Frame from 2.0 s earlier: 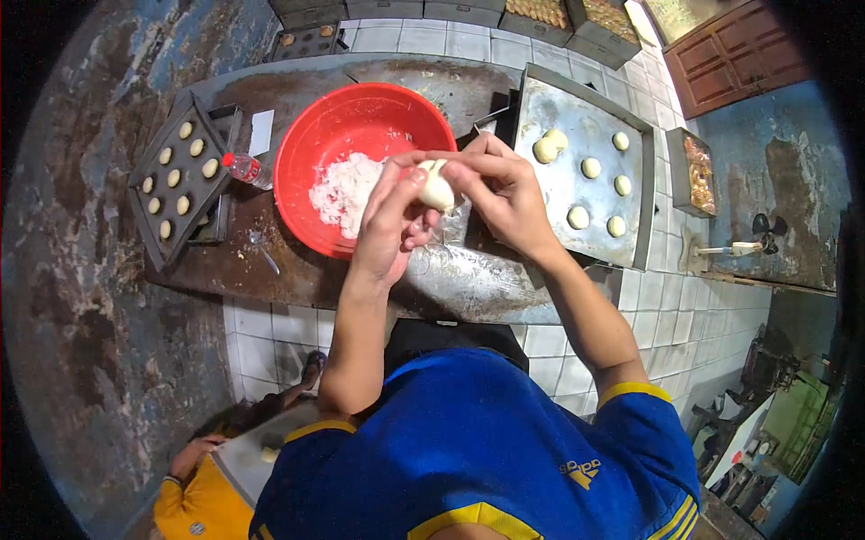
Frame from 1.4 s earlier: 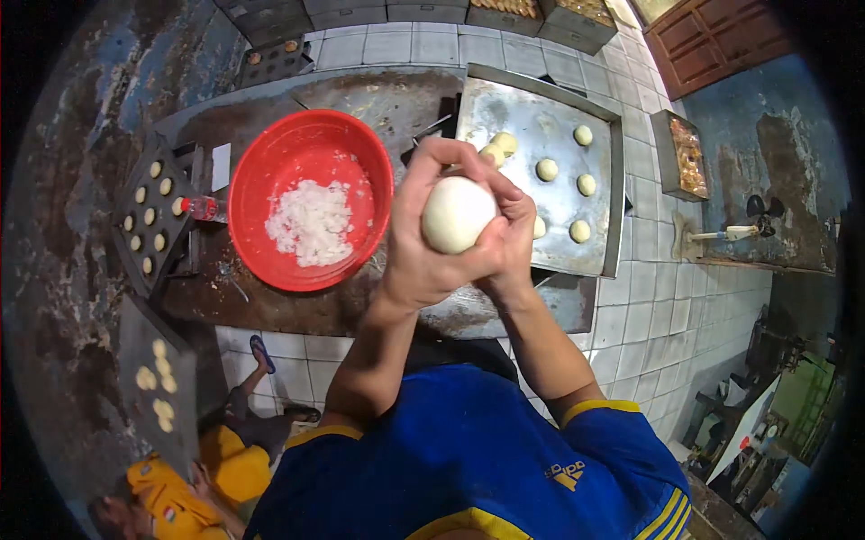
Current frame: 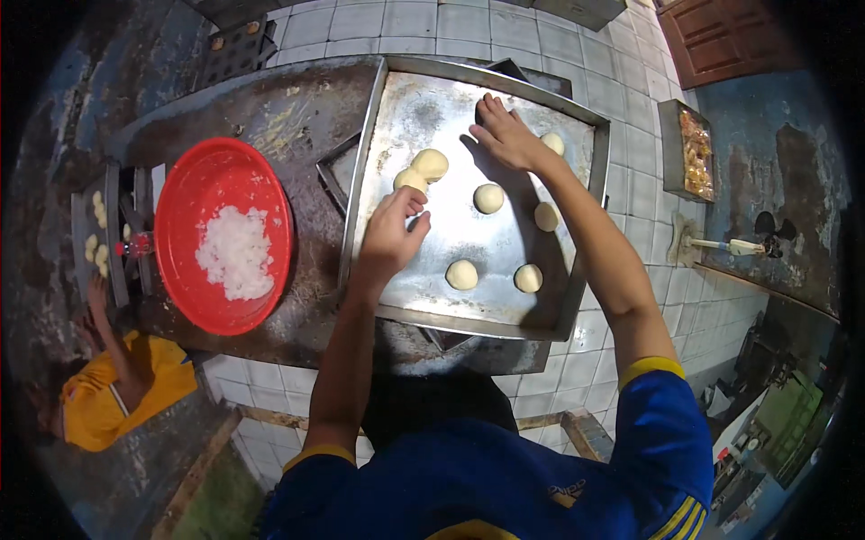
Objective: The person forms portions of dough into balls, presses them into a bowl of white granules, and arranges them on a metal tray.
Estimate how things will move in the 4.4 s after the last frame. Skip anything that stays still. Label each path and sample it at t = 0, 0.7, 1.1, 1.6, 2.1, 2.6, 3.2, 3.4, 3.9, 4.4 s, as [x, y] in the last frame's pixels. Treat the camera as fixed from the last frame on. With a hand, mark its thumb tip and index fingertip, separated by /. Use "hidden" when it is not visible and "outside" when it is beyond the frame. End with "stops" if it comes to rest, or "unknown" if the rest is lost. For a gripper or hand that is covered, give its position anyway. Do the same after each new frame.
pale dough ball: [430, 165] [441, 219] [288, 284] [216, 332] [194, 344] [200, 303] [176, 351] [166, 364] [157, 378] [158, 365]
left hand: [425, 216]/[422, 203] [403, 184]/[428, 196] [245, 254]/[292, 255] [231, 337]/[219, 323] [204, 342]/[197, 334] [209, 309]/[203, 293] [207, 371]/[201, 326] [183, 380]/[179, 345] [147, 380]/[158, 362] [145, 370]/[146, 332]
right hand: [468, 138]/[477, 105] [449, 235]/[446, 218] [278, 247]/[288, 248] [224, 259]/[226, 237] [266, 210]/[272, 207] [185, 294]/[179, 282] [173, 380]/[159, 352] [159, 377]/[158, 355] [154, 386]/[138, 354] [164, 382]/[152, 346]

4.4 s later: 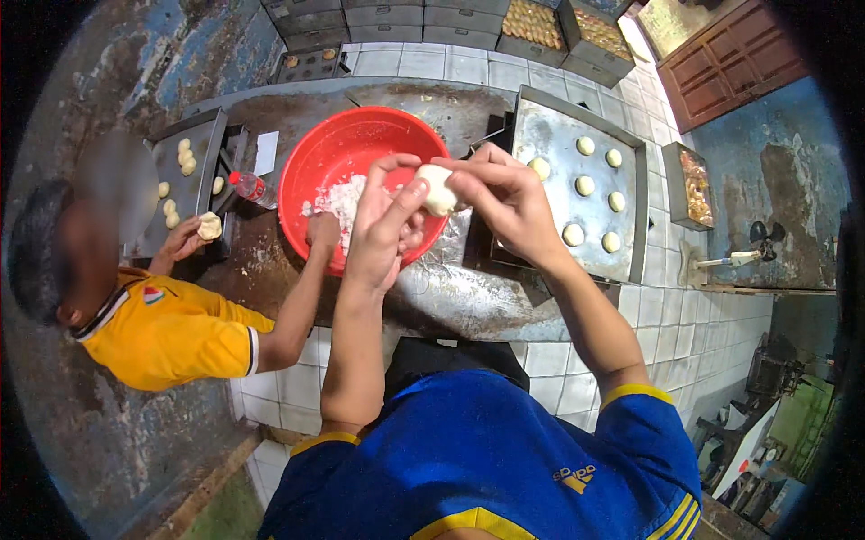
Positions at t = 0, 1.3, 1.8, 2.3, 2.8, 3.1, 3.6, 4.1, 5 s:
pale dough ball: [437, 189] [560, 130] [551, 131] [542, 131] stops
pale dough ball: [538, 169] [538, 169] [538, 169] [540, 185] [459, 196] [395, 203] [316, 264] [301, 272] [326, 244]
left hand: [422, 187]/[419, 165] [567, 156]/[551, 107] [522, 198]/[492, 163] [511, 201]/[495, 185] [421, 169]/[451, 181] [363, 196]/[369, 196] [328, 268]/[317, 254] [325, 269]/[316, 265] [348, 246]/[338, 237]
right hand: [450, 198]/[440, 168] [562, 138]/[559, 123] [527, 129]/[527, 114] [536, 186]/[533, 180] [454, 172]/[454, 180] [389, 169]/[387, 191] [399, 199]/[391, 178] [401, 198]/[402, 192] [376, 200]/[370, 200]

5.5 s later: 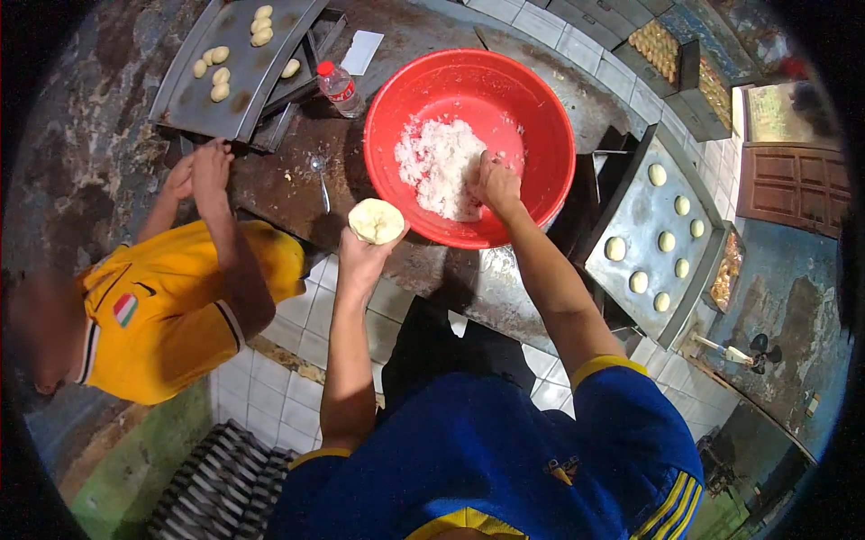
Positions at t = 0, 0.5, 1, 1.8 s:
pale dough ball: [376, 221] [390, 217] [419, 209] [541, 218]
left hand: [407, 227]/[391, 215] [420, 226]/[410, 213] [444, 222]/[435, 200] [506, 201]/[514, 182]
right hand: [467, 186]/[489, 161] [463, 174]/[487, 157] [494, 173]/[486, 167] [536, 248]/[539, 191]

